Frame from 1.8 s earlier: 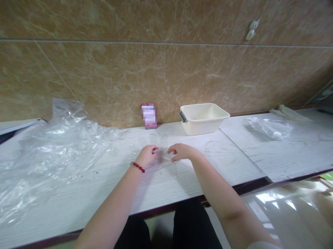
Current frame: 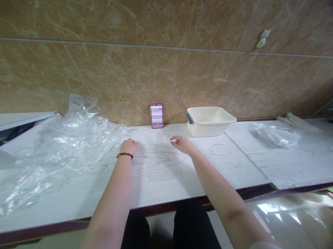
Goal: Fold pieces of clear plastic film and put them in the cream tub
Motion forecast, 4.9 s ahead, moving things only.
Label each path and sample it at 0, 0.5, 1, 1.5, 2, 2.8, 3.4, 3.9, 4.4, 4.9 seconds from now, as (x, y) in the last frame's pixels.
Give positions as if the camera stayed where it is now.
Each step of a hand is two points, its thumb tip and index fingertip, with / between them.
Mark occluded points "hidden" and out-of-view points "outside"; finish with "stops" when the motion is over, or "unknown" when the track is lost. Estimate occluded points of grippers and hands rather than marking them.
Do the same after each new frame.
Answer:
clear plastic film piece: (155, 158) (154, 157) (154, 158) (155, 159) (155, 158) (155, 158) (160, 162) stops
left hand: (138, 144)/(135, 143) (137, 143)/(134, 143) (137, 142)/(135, 143) (137, 142)/(135, 142) (139, 141)/(138, 142) (142, 138)/(142, 138) (155, 158)/(150, 154) (152, 153)/(147, 155) (148, 150)/(150, 145) (148, 148)/(152, 149)
right hand: (172, 143)/(171, 141) (149, 146)/(147, 145) (148, 145)/(146, 144) (149, 147)/(146, 146) (149, 146)/(146, 145) (150, 144)/(146, 143) (160, 145)/(157, 145) (161, 148)/(160, 147) (157, 148)/(154, 146) (157, 147)/(155, 146)

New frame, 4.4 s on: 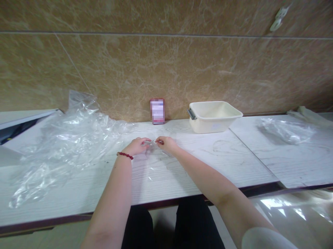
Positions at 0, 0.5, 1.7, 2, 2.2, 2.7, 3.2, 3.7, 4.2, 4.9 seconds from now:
left hand: (149, 146)/(151, 141) (150, 144)/(153, 146) (151, 149)/(151, 144) (153, 151)/(154, 144) (153, 155)/(153, 142) (151, 155)/(152, 144) unknown
right hand: (159, 144)/(155, 142) (158, 143)/(156, 142) (161, 143)/(160, 139) (160, 144)/(159, 140) (161, 143)/(160, 141) (162, 143)/(161, 143) (164, 143)/(162, 143) (160, 145)/(159, 141) (155, 153)/(158, 143) (155, 152)/(157, 142)

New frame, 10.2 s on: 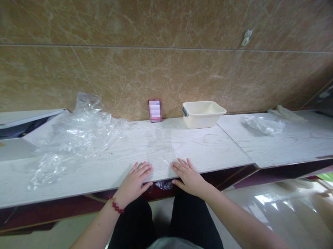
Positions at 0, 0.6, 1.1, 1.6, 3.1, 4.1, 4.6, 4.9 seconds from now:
clear plastic film piece: (160, 156) (160, 156) (160, 158) (161, 158) (162, 158) (160, 154) (160, 148) (159, 149)
left hand: (151, 183)/(154, 169) (149, 181)/(152, 172) (148, 183)/(152, 179) (149, 177)/(149, 178) (157, 171)/(159, 170) (148, 161)/(149, 160) (150, 145)/(150, 147) (150, 145)/(150, 146)
right hand: (173, 182)/(170, 167) (181, 175)/(178, 169) (182, 179)/(179, 174) (180, 171)/(179, 169) (181, 170)/(177, 159) (176, 158)/(174, 157) (171, 141)/(172, 143) (171, 143)/(172, 143)

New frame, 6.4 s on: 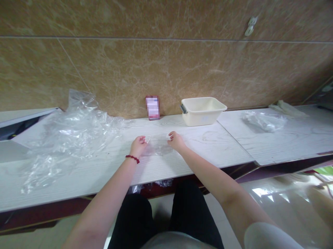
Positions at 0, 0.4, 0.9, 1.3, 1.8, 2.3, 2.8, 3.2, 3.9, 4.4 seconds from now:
clear plastic film piece: (157, 145) (157, 146) (158, 146) (158, 146) (157, 146) (159, 146) (160, 146) (159, 147) (163, 146) (160, 132)
left hand: (147, 143)/(145, 138) (152, 147)/(154, 142) (155, 152)/(156, 144) (155, 152)/(156, 145) (142, 152)/(143, 145) (161, 142)/(162, 137) (152, 144)/(147, 137) unknown
right hand: (169, 142)/(169, 136) (168, 142)/(168, 140) (167, 141)/(168, 137) (155, 143)/(158, 137) (156, 145)/(163, 136) (161, 145)/(162, 136) (170, 140)/(173, 133) (172, 156)/(170, 155) (168, 143)/(166, 144) (176, 116)/(167, 123)

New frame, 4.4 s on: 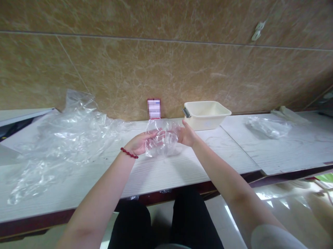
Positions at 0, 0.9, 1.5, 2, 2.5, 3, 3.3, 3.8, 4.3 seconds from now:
clear plastic film piece: (163, 138) (158, 142) (160, 139) (160, 140) (159, 134) (160, 135) stops
left hand: (156, 134)/(162, 129) (152, 138)/(157, 135) (152, 139)/(154, 134) (151, 134)/(154, 137) (154, 137)/(152, 132) (154, 139)/(154, 130) stops
right hand: (180, 121)/(170, 127) (167, 137)/(164, 135) (168, 135)/(167, 135) (169, 136)/(169, 135) (169, 130)/(169, 129) (165, 137)/(166, 136) (166, 139)/(165, 139) (168, 136)/(169, 134) (170, 136)/(166, 135)

